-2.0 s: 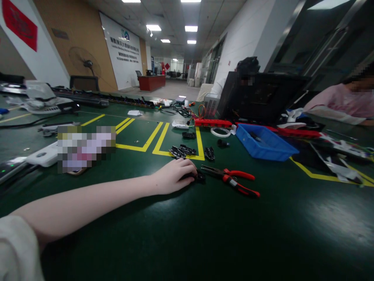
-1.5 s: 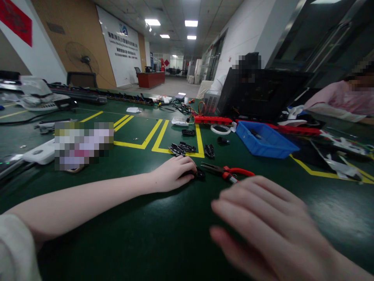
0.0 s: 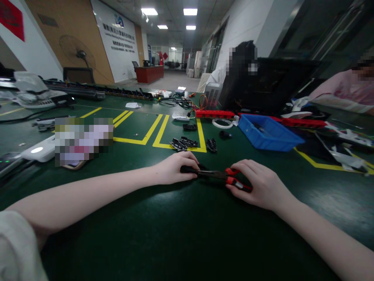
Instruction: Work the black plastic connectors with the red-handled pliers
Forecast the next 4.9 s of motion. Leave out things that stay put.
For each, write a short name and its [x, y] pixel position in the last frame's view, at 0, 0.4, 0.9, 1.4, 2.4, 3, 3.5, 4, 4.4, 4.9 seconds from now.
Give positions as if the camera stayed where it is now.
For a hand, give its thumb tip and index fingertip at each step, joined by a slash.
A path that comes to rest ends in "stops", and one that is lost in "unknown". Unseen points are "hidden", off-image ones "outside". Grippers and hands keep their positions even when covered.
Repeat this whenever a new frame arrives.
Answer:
right hand: [228, 183]/[231, 170] [228, 183]/[230, 170] [226, 185]/[228, 173] stops

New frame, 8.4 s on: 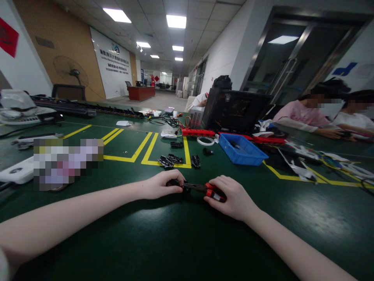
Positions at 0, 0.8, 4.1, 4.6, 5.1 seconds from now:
right hand: [206, 197]/[208, 188] [205, 199]/[207, 189] [208, 194]/[210, 181] [208, 192]/[209, 180] [209, 193]/[210, 178]

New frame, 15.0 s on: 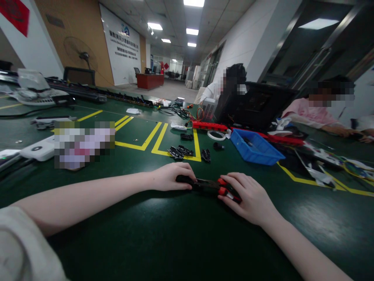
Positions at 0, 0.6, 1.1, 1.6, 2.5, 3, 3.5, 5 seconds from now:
right hand: [221, 194]/[221, 178] [221, 197]/[221, 182] [222, 195]/[222, 180] [222, 196]/[222, 181] [222, 198]/[217, 182] [221, 197]/[218, 180] [221, 197]/[222, 187] [217, 197]/[220, 187]

